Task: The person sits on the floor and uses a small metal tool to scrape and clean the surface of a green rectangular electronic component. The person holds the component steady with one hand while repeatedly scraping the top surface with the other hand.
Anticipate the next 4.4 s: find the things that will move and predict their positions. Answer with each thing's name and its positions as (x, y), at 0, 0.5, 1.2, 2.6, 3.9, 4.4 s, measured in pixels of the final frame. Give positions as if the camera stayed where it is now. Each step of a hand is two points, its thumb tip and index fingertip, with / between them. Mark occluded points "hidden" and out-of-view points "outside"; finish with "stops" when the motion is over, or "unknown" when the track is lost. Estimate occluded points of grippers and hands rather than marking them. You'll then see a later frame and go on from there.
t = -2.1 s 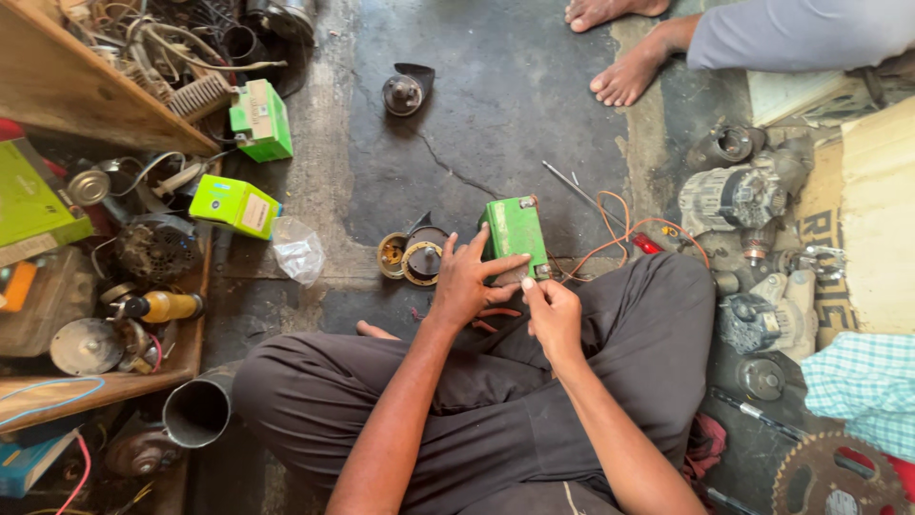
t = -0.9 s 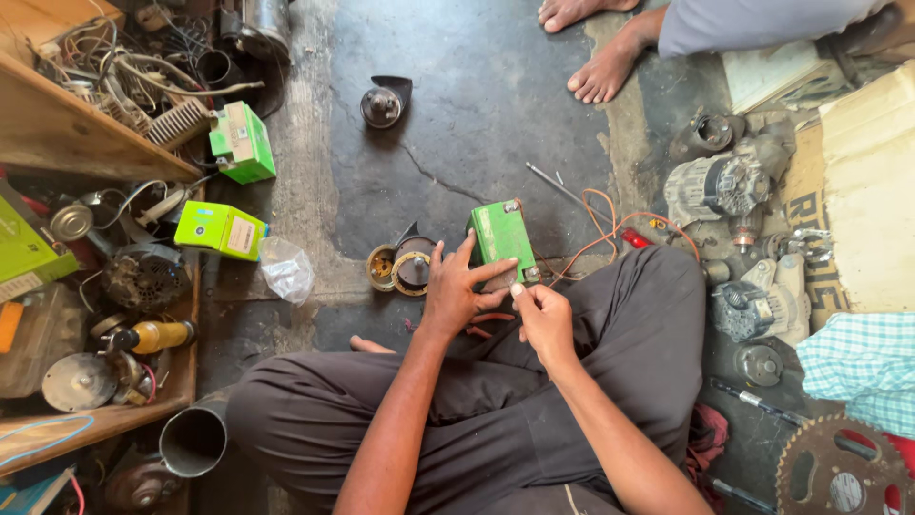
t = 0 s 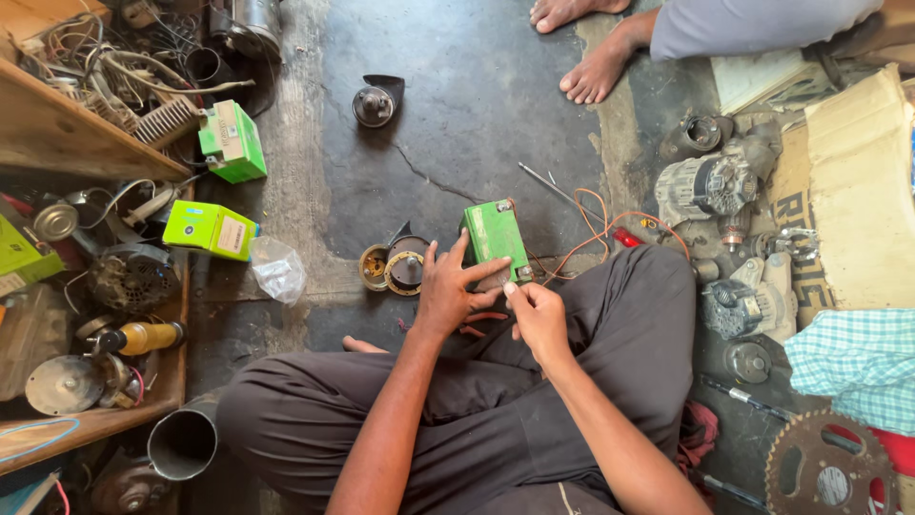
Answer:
left hand: (498, 294)/(504, 257) (496, 291)/(504, 254) (496, 293)/(502, 256) (494, 282)/(495, 256) (493, 284)/(487, 265) (494, 284)/(485, 258)

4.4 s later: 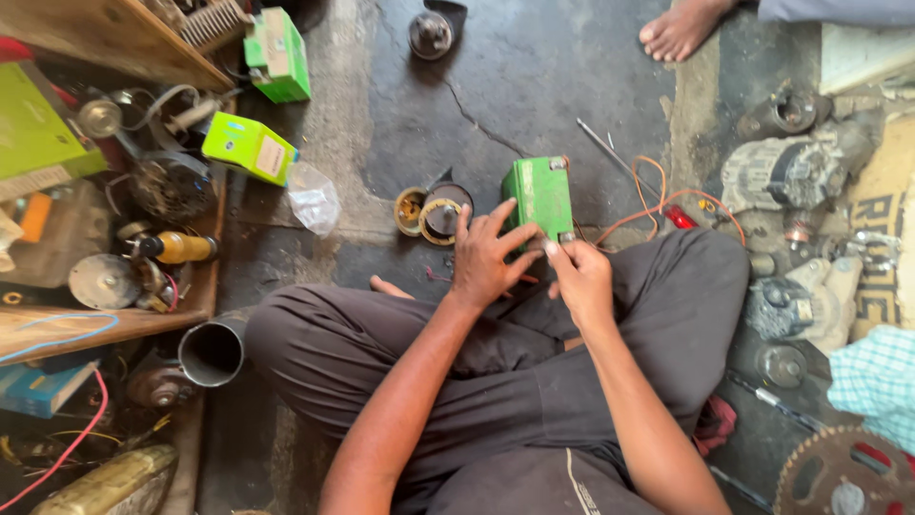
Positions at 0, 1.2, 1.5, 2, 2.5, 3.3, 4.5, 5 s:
small flat metal piece: (549, 246) (555, 255) (561, 254) (692, 270) (667, 285) (578, 239) (567, 257) (556, 252)
left hand: (538, 255)/(533, 226) (538, 256)/(535, 230) (542, 252)/(537, 224) (537, 252)/(531, 233) (536, 256)/(529, 240) (535, 254)/(532, 233) (532, 234)/(533, 211) (539, 243)/(534, 233)
right hand: (551, 246)/(552, 263) (554, 246)/(553, 264) (563, 248)/(565, 258) (683, 273)/(719, 280) (654, 290)/(691, 292) (579, 237)/(582, 232) (567, 258)/(569, 249) (561, 251)/(561, 246)

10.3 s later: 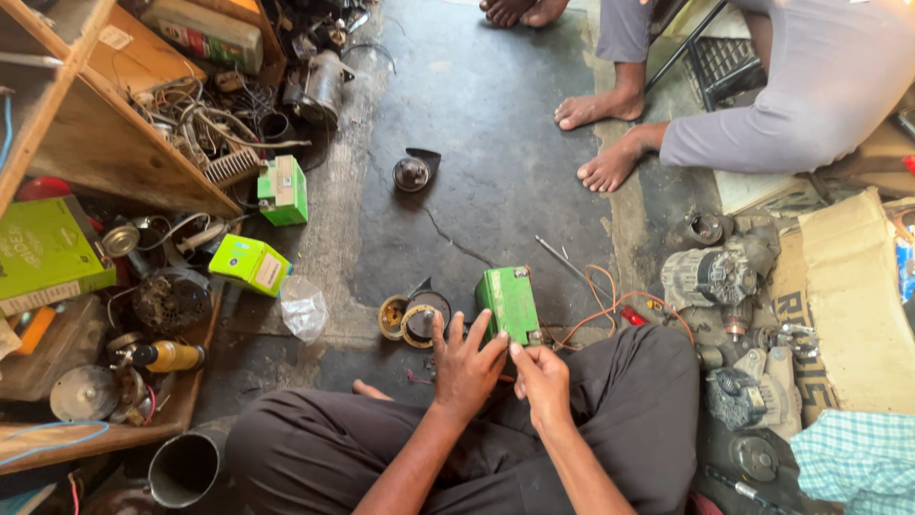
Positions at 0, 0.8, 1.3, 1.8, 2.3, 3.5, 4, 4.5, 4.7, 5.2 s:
small flat metal piece: (513, 346) (520, 347) (517, 350) (513, 339) (514, 342) (513, 337) (515, 343) (525, 345) (548, 346) (541, 352)
right hand: (514, 344)/(518, 359) (522, 348)/(524, 360) (518, 342)/(521, 357) (516, 342)/(520, 359) (516, 342)/(518, 357) (517, 340)/(519, 356) (516, 343)/(516, 356) (526, 347)/(529, 361) (551, 349)/(548, 356) (543, 353)/(535, 359)

